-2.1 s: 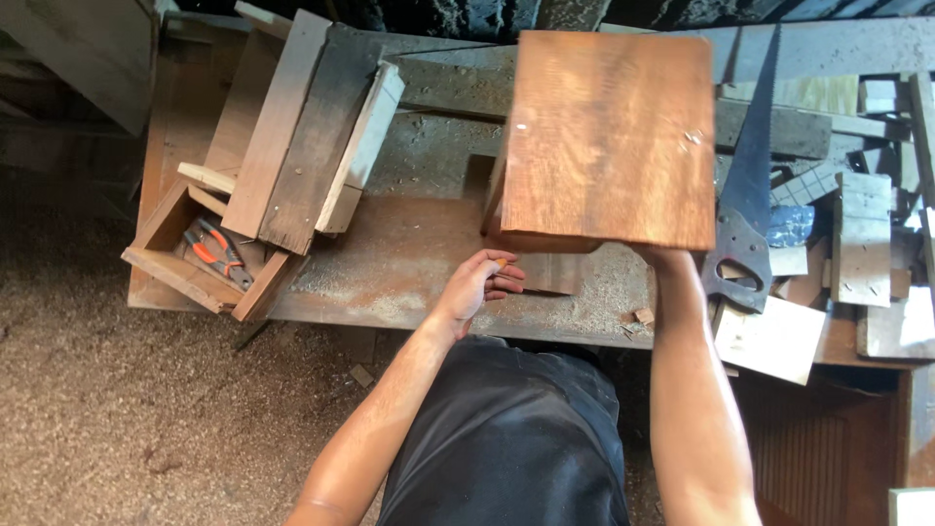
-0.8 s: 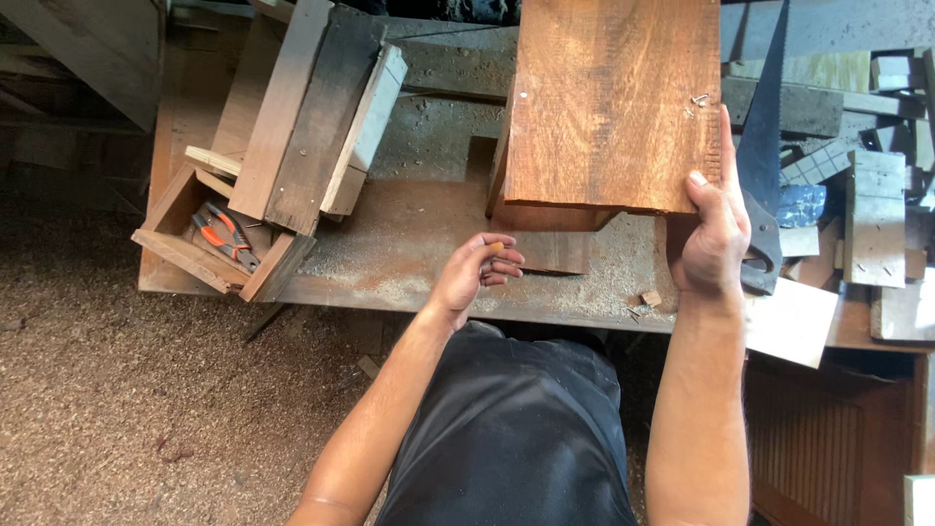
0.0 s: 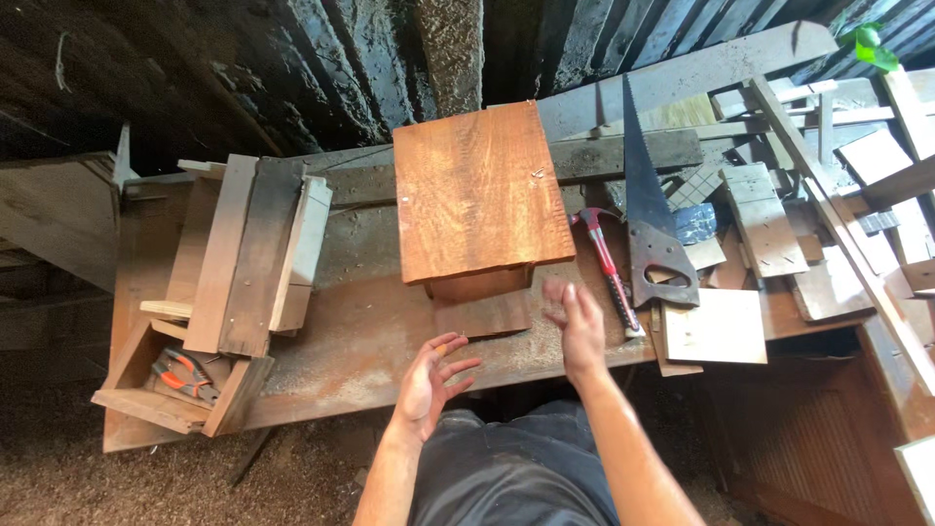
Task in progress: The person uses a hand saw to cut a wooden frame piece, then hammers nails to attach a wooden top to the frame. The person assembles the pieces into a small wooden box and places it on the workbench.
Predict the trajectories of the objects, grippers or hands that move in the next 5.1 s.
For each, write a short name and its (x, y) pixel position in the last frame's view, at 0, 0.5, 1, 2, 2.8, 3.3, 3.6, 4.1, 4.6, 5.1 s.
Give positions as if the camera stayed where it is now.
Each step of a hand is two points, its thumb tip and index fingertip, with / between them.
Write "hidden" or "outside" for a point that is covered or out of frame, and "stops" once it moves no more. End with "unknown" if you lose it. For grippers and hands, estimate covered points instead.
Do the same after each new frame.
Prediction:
wooden frame with square end panels: (481, 202) (481, 202) (481, 202) (455, 223) (483, 196) (475, 185) (486, 195) (482, 196) (445, 192) (394, 201)
left hand: (435, 350)/(454, 338) (506, 341)/(514, 329) (552, 302)/(493, 269) (369, 302)/(372, 267) (416, 275)/(442, 255) (416, 276)/(414, 235) (424, 285)/(416, 225) (431, 292)/(411, 220) (374, 254)/(357, 202) (454, 302)/(404, 218)
right hand: (568, 289)/(550, 284) (571, 328)/(572, 309) (592, 309)/(585, 293) (577, 286)/(597, 245) (460, 282)/(484, 189) (483, 230)/(503, 191) (565, 206)/(576, 177) (561, 219)/(579, 188) (570, 214)/(565, 178) (477, 269)/(500, 174)

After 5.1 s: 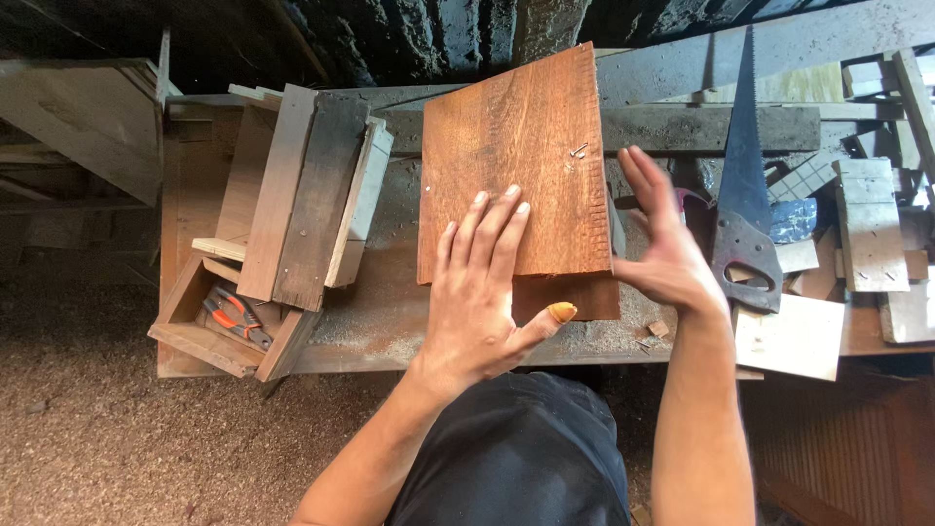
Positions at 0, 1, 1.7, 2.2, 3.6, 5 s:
wooden frame with square end panels: (514, 183) (576, 235) (566, 227) stops
red claw hammer: (687, 207) hidden hidden (671, 250) (761, 245) (916, 247)
left hand: (576, 309)/(521, 202) (439, 235)/(432, 203) (463, 242)/(474, 220) (550, 249)/(565, 235) (632, 255)/(643, 242) (796, 260)/(796, 229)
right hand: (586, 261)/(629, 151) (529, 268)/(523, 194) (725, 262)/(741, 247) (678, 270)/(683, 264) (734, 262)/(760, 268) (849, 238)/(865, 249)

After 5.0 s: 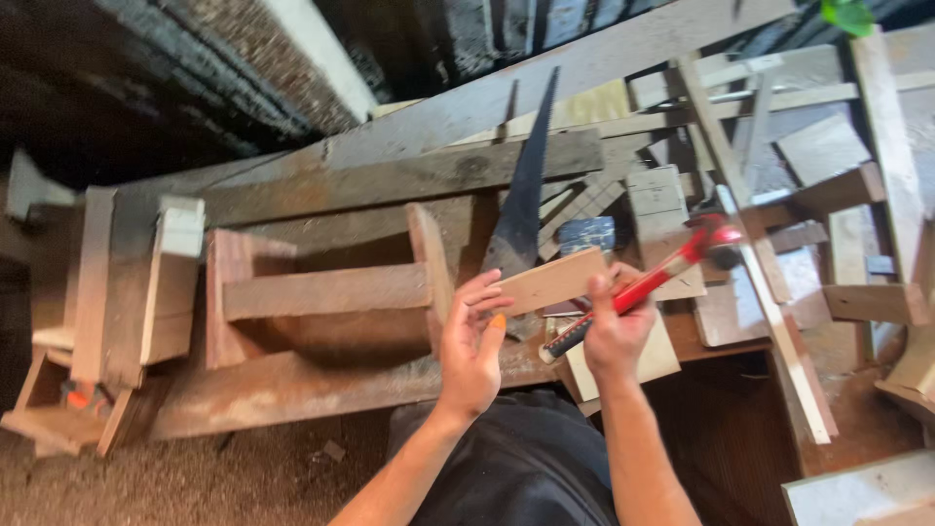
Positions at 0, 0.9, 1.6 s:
red claw hammer: (647, 285) (463, 305) (385, 317)
small pale wood block: (549, 282) (332, 311) (320, 285)
left hand: (504, 318)/(501, 286) (347, 343)/(312, 322) (308, 332)/(323, 306)
right hand: (592, 278)/(608, 288) (427, 321)/(437, 313) (366, 336)/(367, 330)

